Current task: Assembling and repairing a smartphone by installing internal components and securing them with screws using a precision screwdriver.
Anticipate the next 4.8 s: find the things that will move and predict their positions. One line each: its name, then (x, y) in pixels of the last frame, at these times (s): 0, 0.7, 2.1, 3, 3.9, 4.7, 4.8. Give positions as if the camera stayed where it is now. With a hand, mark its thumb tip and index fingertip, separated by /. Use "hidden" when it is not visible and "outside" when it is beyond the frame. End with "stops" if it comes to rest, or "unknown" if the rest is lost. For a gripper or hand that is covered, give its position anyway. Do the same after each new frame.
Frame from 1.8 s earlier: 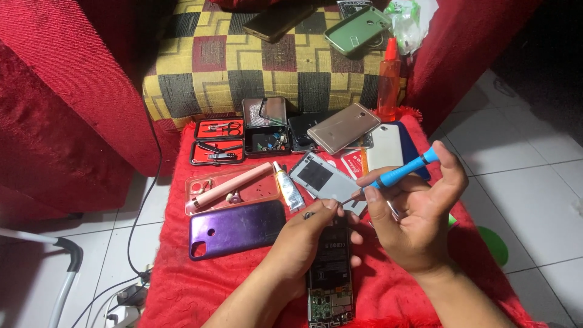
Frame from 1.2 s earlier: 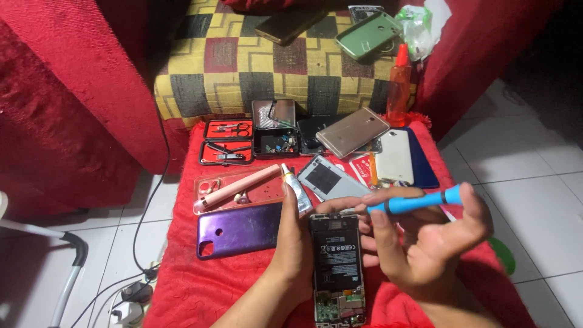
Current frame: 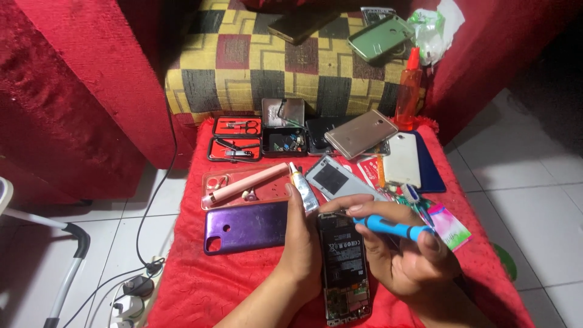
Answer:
blue precision screwdriver: (390, 227) (435, 241) (436, 242) (410, 229) (383, 219) (353, 207) (351, 212)
left hand: (284, 186)/(369, 199) (280, 185)/(371, 200) (285, 189)/(378, 210) (283, 191)/(371, 204) (283, 190)/(365, 195) (292, 189)/(360, 197) (286, 189)/(359, 196)
right hand: (365, 230)/(419, 238) (389, 237)/(489, 255) (400, 236)/(485, 248) (378, 233)/(445, 233) (374, 231)/(414, 219) (352, 219)/(381, 206) (354, 220)/(380, 203)

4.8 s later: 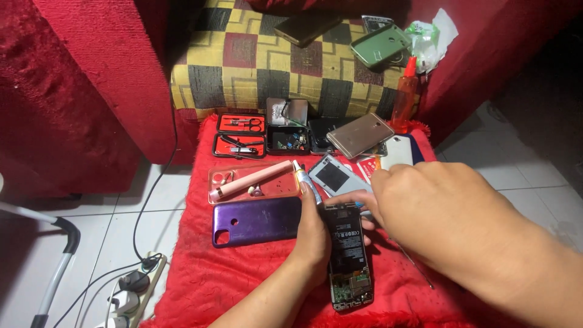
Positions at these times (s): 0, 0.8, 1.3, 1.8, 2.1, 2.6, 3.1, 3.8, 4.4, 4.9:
opened smartphone: (348, 256) (345, 251) (343, 254) (344, 255) (343, 251) (332, 240) (222, 198) (236, 202) (284, 222) (314, 238)
blue precision screwdriver: (361, 204) (360, 199) (369, 193) (367, 195) (371, 191) (411, 151) (361, 175) (321, 175) (372, 164) (389, 163)
left hand: (296, 183)/(362, 192) (292, 182)/(354, 185) (295, 184)/(354, 192) (300, 183)/(354, 193) (301, 180)/(355, 189) (294, 166)/(341, 173) (182, 122)/(225, 133) (203, 127)/(236, 142) (287, 153)/(294, 167) (321, 174)/(333, 177)
right hand: (364, 211)/(387, 196) (373, 198)/(395, 191) (375, 200)/(394, 190) (377, 202)/(388, 188) (384, 203)/(385, 188) (400, 153)/(412, 145) (353, 178)/(356, 164) (318, 185)/(319, 170) (365, 169)/(373, 154) (389, 166)/(397, 150)

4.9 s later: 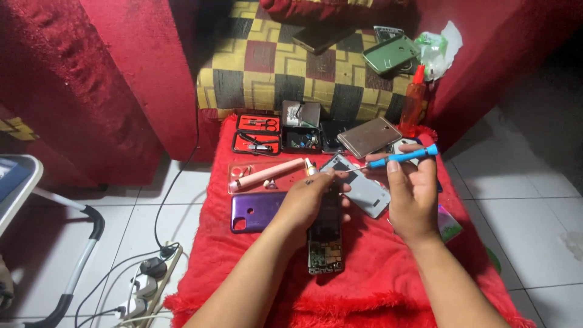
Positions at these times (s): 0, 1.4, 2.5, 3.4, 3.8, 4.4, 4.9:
opened smartphone: (325, 228) (332, 227) (339, 232) (340, 234) (344, 235) (347, 237) (343, 234)
blue precision screwdriver: (395, 159) (393, 159) (397, 163) (412, 159) (405, 161) stops
left hand: (333, 169)/(344, 173) (335, 170)/(347, 182) (337, 172)/(345, 190) (337, 175)/(345, 190) (343, 174)/(350, 191) (348, 177)/(357, 185) (318, 164)/(356, 184)
right hand: (395, 162)/(403, 149) (380, 174)/(421, 132) (377, 178)/(427, 139) (395, 174)/(454, 139) (385, 176)/(444, 141) (380, 179)/(435, 142) (383, 178)/(440, 146)

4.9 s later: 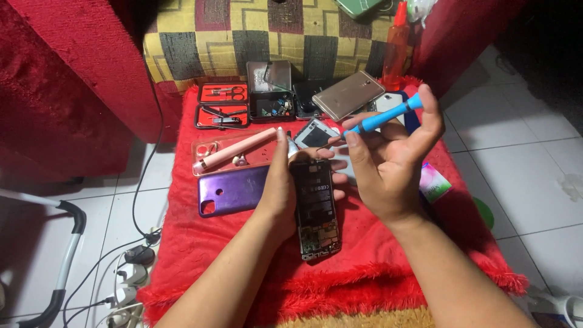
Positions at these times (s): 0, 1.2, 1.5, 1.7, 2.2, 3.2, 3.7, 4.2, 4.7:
opened smartphone: (315, 209) (317, 192) (312, 181) (316, 172) (319, 176) (324, 171) (316, 171) (331, 183) (335, 187)
blue precision screwdriver: (375, 121) (358, 126) (320, 147) (329, 139) (330, 143) (335, 139) (338, 133) (391, 113) (372, 129)
left hand: (279, 133)/(328, 151) (275, 143)/(308, 135) (263, 142)/(286, 122) (221, 157)/(225, 107) (287, 180)/(291, 152) (295, 135)/(292, 112) (297, 142)/(293, 116) (327, 160)/(322, 128) (330, 165)/(327, 132)
right hand: (354, 141)/(418, 94) (350, 138)/(379, 92) (320, 164)/(326, 116) (327, 156)/(335, 114) (330, 153)/(342, 113) (332, 144)/(354, 107) (333, 140)/(351, 107) (373, 125)/(430, 89) (349, 140)/(406, 109)

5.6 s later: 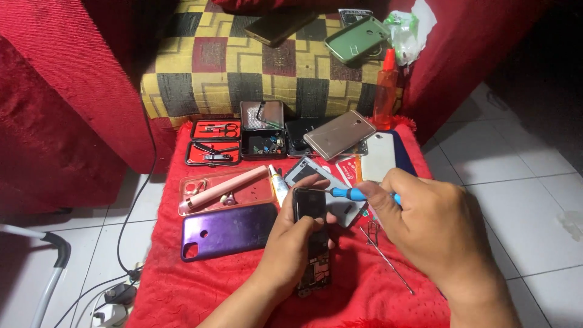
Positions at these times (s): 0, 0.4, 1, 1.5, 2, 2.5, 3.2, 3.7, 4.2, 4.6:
opened smartphone: (313, 241) (314, 242) (317, 244) (317, 245) (316, 244) (317, 245) (266, 203) (302, 240) (304, 238) (259, 185)
blue precision screwdriver: (355, 194) (357, 194) (366, 190) (362, 198) (365, 190) (367, 196) (363, 184) (361, 205) stops
left hand: (317, 225)/(321, 178) (316, 226)/(321, 179) (319, 229)/(324, 181) (320, 229)/(325, 182) (322, 229)/(326, 185) (321, 230)/(327, 185) (232, 157)/(256, 145) (302, 192)/(318, 183) (281, 180)/(316, 176) (241, 179)/(251, 138)
right hand: (364, 194)/(380, 199) (366, 197)/(378, 195) (366, 197)/(379, 186) (367, 191)/(388, 199) (368, 192)/(379, 197) (363, 202)/(377, 200) (372, 187)/(374, 176) (320, 201)/(306, 205) (332, 195)/(317, 208) (304, 218)/(299, 228)

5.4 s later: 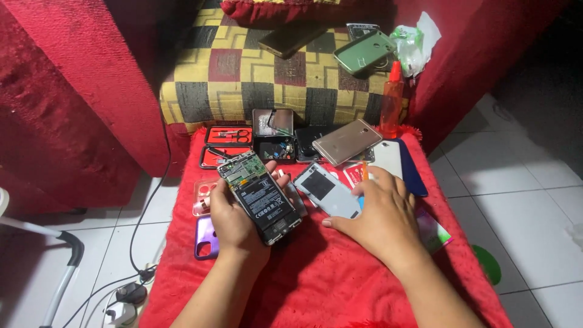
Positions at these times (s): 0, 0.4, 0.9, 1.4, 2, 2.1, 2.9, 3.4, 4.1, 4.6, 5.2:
opened smartphone: (260, 197) (255, 195) (266, 195) (291, 208) (281, 205) (282, 205) (292, 208) (291, 213) (290, 208) (290, 194) (289, 187)
silver phone back cover: (329, 192) (331, 194) (342, 190) (297, 189) (283, 201) (283, 201) (291, 208) (290, 213) (289, 208) (289, 195) (289, 188)
left hand: (221, 179)/(255, 159) (220, 176)/(250, 158) (227, 178)/(264, 158) (224, 186)/(289, 159) (219, 187)/(281, 160) (218, 186)/(283, 160) (249, 173)/(295, 163) (264, 171)/(287, 177) (300, 193)/(297, 190) (303, 194)/(322, 187) (275, 182)/(320, 180)
right hand: (331, 218)/(357, 193) (337, 211)/(358, 193) (360, 183)/(365, 181) (311, 211)/(309, 185) (286, 240)/(283, 206) (286, 241)/(280, 207) (317, 199)/(302, 214) (310, 206)/(300, 211) (308, 207)/(306, 206) (323, 204)/(317, 233) (294, 232)/(283, 205)

